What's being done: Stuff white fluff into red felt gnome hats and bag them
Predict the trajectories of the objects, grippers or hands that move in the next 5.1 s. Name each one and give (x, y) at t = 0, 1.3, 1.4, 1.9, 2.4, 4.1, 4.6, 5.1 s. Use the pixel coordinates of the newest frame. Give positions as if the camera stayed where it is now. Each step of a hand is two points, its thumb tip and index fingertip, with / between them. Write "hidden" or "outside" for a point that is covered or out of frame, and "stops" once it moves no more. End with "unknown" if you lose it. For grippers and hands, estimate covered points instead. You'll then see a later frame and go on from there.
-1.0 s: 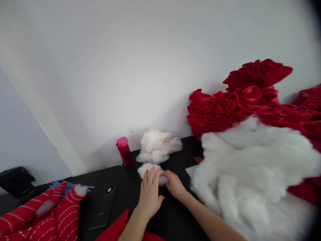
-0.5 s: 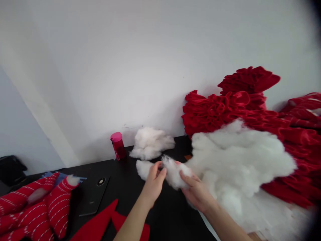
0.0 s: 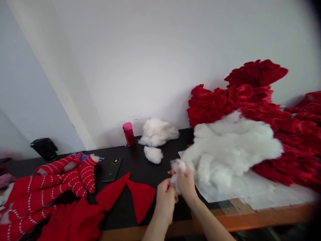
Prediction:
red felt gnome hat: (141, 197) (141, 197) (141, 197) (141, 197) (141, 197) (149, 201) (156, 206) (153, 206)
long wad of white fluff: (177, 175) (171, 185) (168, 185) (172, 194) (170, 195) hidden hidden hidden
left hand: (177, 179)/(179, 183) (171, 192)/(170, 186) (171, 191)/(168, 181) (176, 196)/(177, 191) (171, 193)/(172, 187) (139, 188)/(137, 182) (138, 191)/(136, 182) (134, 192)/(142, 191)

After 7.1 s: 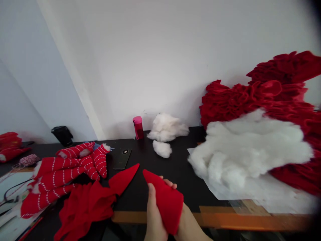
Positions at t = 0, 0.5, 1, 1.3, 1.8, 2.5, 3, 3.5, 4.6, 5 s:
red felt gnome hat: (167, 199) (161, 199) (169, 202) (171, 202) (165, 200) (171, 204) (175, 198) (175, 195) (170, 196) (169, 193)
left hand: (150, 182)/(160, 180) (150, 181)/(149, 178) (155, 186)/(155, 181) (156, 187)/(158, 182) (152, 184)/(162, 182) (158, 187)/(172, 183) (177, 210)/(167, 189) (164, 199)/(165, 193) (164, 199)/(167, 189) (159, 195)/(161, 193)

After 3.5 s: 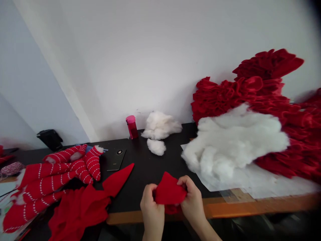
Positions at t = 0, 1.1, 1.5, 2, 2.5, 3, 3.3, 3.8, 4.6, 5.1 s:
red felt gnome hat: (170, 191) (165, 192) (164, 189) (165, 189) (161, 189) (167, 183) (153, 185) (158, 190) (162, 192) (155, 192)
long wad of white fluff: hidden (167, 206) (167, 203) (168, 199) (168, 196) (168, 193) (160, 191) hidden hidden hidden
left hand: (158, 195)/(160, 189) (158, 195)/(162, 185) (154, 192)/(156, 190) (156, 195)/(157, 184) (154, 198)/(159, 184) (153, 187)/(149, 178) (144, 176)/(147, 172) (157, 183)/(146, 174) (157, 186)/(149, 174) (144, 180)/(146, 177)
right hand: (180, 194)/(178, 188) (168, 194)/(165, 184) (172, 192)/(168, 183) (172, 193)/(168, 182) (171, 197)/(161, 182) (173, 184)/(168, 173) (170, 187)/(167, 180) (165, 200)/(154, 188) (166, 198)/(158, 183) (168, 198)/(161, 189)

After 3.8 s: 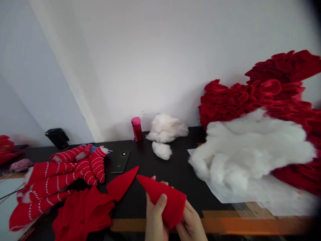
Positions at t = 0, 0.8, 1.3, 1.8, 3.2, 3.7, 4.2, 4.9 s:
red felt gnome hat: (166, 199) (170, 202) (162, 201) (152, 186) (171, 175) (179, 170) (175, 178) (185, 198)
small clump of white fluff: (162, 151) (162, 151) (162, 151) (157, 147) (158, 157) stops
tuft of white fluff: hidden hidden hidden hidden (176, 188) (186, 178) (184, 190) (192, 216)
left hand: (165, 192)/(152, 180) (165, 195)/(155, 181) (150, 187)/(152, 183) (141, 174)/(145, 172) (166, 163)/(174, 164) (177, 173)/(173, 166) (171, 187)/(172, 184) (177, 218)/(182, 213)
right hand: (173, 211)/(162, 197) (175, 208)/(166, 191) (177, 208)/(169, 198) (160, 155)/(155, 148) (181, 190)/(172, 185) (188, 187)/(181, 167) (189, 184)/(182, 176) (200, 208)/(194, 194)

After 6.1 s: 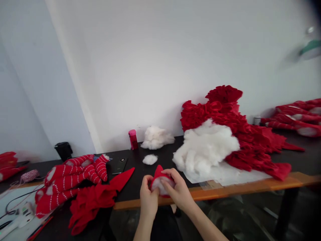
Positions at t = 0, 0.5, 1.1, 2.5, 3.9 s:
red felt gnome hat: (160, 176) (163, 163) (172, 169) (159, 172) (160, 177)
tuft of white fluff: (161, 185) (165, 171) (174, 179) (163, 176) (161, 186)
left hand: (157, 188)/(155, 180) (162, 174)/(160, 165) (167, 175)/(166, 171) (157, 178)/(158, 178) (155, 184)/(157, 178)
right hand: (167, 182)/(162, 174) (171, 171)/(163, 163) (179, 173)/(174, 166) (165, 170)/(164, 168) (164, 177)/(163, 173)

